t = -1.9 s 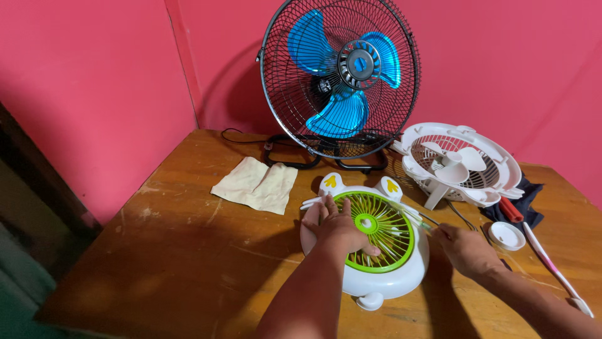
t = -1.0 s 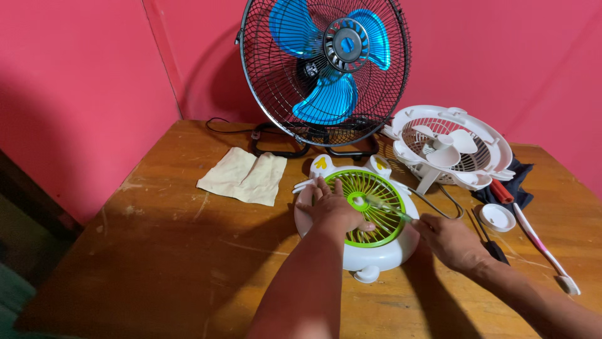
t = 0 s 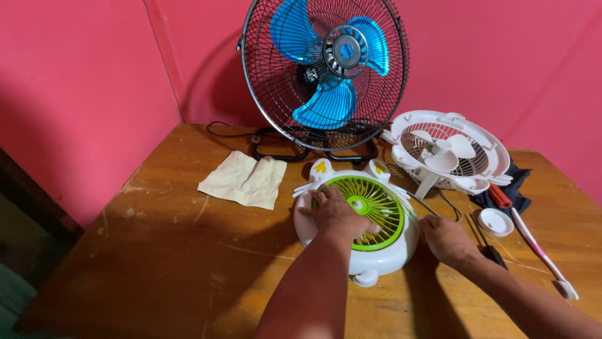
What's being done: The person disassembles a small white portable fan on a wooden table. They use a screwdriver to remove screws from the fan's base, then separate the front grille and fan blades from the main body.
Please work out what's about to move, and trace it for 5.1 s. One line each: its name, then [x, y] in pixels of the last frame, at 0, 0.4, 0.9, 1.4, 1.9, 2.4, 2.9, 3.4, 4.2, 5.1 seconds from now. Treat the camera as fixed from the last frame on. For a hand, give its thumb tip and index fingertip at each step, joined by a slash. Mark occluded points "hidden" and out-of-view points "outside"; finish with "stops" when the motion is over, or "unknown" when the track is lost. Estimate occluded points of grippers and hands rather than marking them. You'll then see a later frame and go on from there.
green and white toothbrush: [408, 209] [410, 212] [408, 213] [418, 213] [396, 222] [413, 218] [401, 224] [411, 215] [414, 221] [395, 224]
left hand: [378, 234]/[331, 186] [384, 232]/[344, 188] [383, 237]/[340, 189] [385, 242]/[340, 190] [388, 243]/[344, 187] [389, 241]/[352, 187] [386, 236]/[353, 194] [386, 232]/[349, 195] [382, 246]/[342, 197] [382, 243]/[343, 194]
right hand: [421, 219]/[424, 229] [418, 221]/[424, 233] [422, 223]/[427, 230] [426, 226]/[433, 237] [420, 230]/[427, 239] [426, 232]/[431, 240] [420, 235]/[424, 238] [423, 230]/[431, 243] [422, 233]/[429, 242] [420, 235]/[426, 242]

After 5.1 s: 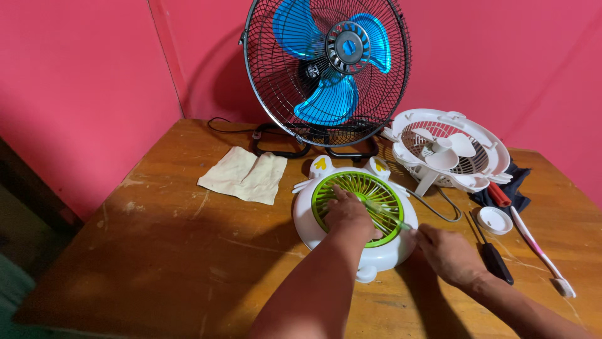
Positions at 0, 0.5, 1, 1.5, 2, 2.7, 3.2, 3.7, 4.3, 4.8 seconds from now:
green and white toothbrush: [394, 219] [414, 217] [395, 220] [407, 211] [397, 215] [412, 210] [399, 223] [397, 221] [409, 221] [413, 220]
left hand: [381, 238]/[343, 189] [380, 243]/[342, 194] [381, 241]/[343, 197] [381, 249]/[346, 197] [383, 245]/[351, 192] [383, 237]/[354, 197] [384, 236]/[353, 198] [375, 234]/[355, 196] stops

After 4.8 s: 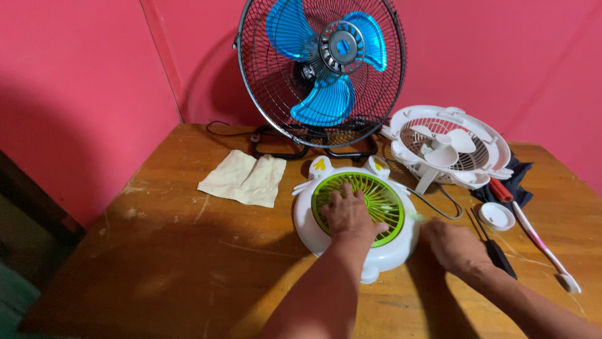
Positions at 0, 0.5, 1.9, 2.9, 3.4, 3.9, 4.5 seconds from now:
green and white toothbrush: [414, 217] [413, 212] [391, 213] [411, 210] [445, 202] [492, 248] [490, 239]
left hand: [385, 230]/[357, 193] [384, 231]/[350, 194] [384, 238]/[351, 200] [380, 239]/[349, 192] [376, 210]/[341, 174] [390, 215]/[362, 187] [405, 234]/[378, 196]
right hand: [422, 224]/[430, 232] [425, 219]/[431, 228] [415, 222]/[421, 231] [424, 223]/[428, 231] [448, 215]/[439, 236] [478, 264]/[479, 272] [496, 253]/[492, 267]

